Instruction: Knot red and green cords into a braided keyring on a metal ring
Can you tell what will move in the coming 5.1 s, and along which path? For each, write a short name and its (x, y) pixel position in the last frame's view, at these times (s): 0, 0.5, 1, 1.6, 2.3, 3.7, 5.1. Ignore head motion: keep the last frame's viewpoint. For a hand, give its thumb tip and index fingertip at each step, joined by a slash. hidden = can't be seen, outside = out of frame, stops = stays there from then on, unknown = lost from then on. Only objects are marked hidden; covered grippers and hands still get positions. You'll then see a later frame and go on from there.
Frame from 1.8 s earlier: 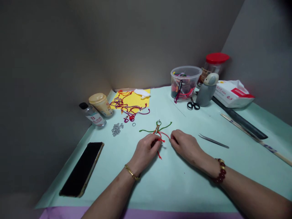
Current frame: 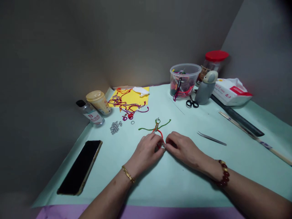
left hand: (161, 149)/(162, 147) (162, 148)/(163, 144) (159, 147)/(161, 147) (147, 140)/(149, 142) (148, 139)/(151, 141) (154, 143)/(152, 146) (146, 133)/(147, 141)
right hand: (168, 143)/(168, 146) (166, 136)/(167, 141) (163, 131)/(164, 135) (155, 143)/(158, 147) (155, 140)/(157, 144) (171, 137)/(172, 141) (178, 132)/(179, 137)

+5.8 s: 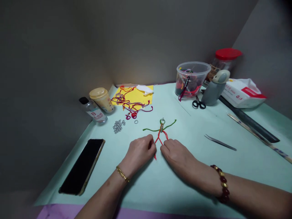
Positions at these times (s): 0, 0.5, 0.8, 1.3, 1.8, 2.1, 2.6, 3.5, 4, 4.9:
left hand: (152, 144)/(151, 148) (157, 132)/(156, 136) (159, 130)/(158, 136) (157, 133)/(156, 138) (157, 135)/(158, 136) (159, 137)/(158, 139) (157, 144)/(155, 150) (161, 148)/(160, 152) (165, 152)/(168, 152) (165, 150)/(166, 153)
right hand: (168, 151)/(165, 156) (168, 133)/(170, 137) (168, 132)/(170, 136) (169, 132)/(171, 137) (172, 135)/(171, 139) (171, 136)/(172, 142) (172, 143)/(176, 147) (173, 152)/(175, 157) (174, 151)/(175, 157) (174, 152)/(178, 158)

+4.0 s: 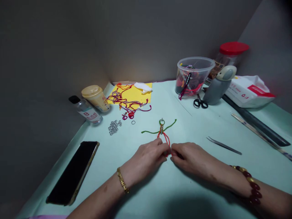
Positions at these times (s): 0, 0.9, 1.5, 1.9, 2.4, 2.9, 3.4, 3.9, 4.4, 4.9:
left hand: (164, 156)/(168, 157) (165, 155)/(166, 158) (158, 136)/(155, 142) (162, 143)/(162, 147) (154, 132)/(156, 135) (171, 154)/(166, 153) (165, 157)/(163, 157) (169, 149)/(164, 152) (165, 151)/(164, 155) (117, 127)/(118, 128)
right hand: (174, 155)/(175, 161) (174, 157)/(179, 163) (170, 136)/(173, 141) (178, 123)/(175, 124) (176, 130)/(175, 132) (179, 137)/(179, 140) (168, 152)/(168, 156) (168, 144)/(170, 150) (167, 150)/(168, 154) (167, 150)/(169, 155)

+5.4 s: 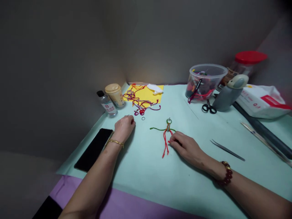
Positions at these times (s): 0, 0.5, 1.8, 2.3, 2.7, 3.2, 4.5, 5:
small silver ring: hidden (141, 125) (171, 134) (171, 135) (171, 136) (171, 137) hidden hidden
left hand: (132, 122)/(133, 124) (141, 126)/(140, 127) (169, 136)/(171, 134) (170, 136)/(171, 135) (170, 137)/(171, 136) (170, 138)/(168, 138) (171, 139)/(169, 143) (171, 138)/(169, 143)

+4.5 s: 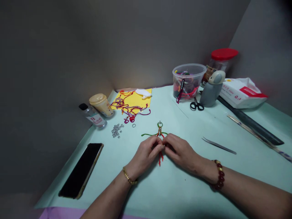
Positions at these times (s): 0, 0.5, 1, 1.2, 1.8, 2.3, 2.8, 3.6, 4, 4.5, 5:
left hand: (162, 145)/(161, 149) (163, 144)/(161, 149) (159, 142)/(159, 145) (162, 144)/(160, 146) (161, 144)/(161, 149) (159, 144)/(159, 147) (159, 147)/(159, 153) (160, 154)/(160, 157) (159, 142)/(159, 145) (163, 144)/(161, 147) (162, 146)/(162, 148)

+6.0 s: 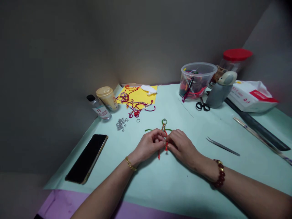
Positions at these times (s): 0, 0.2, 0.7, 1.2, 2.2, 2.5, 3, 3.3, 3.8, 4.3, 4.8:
metal tweezers: (223, 147) (223, 147) (223, 147) (223, 147) (219, 145) (192, 144) (174, 143) stops
right hand: (167, 142)/(169, 145) (169, 142)/(168, 144) (169, 140)/(170, 145) (170, 141)/(171, 145) (219, 146)/(223, 147) (193, 142)/(190, 143) (175, 143)/(175, 149) (175, 144)/(175, 149) (175, 145)/(175, 149) stops

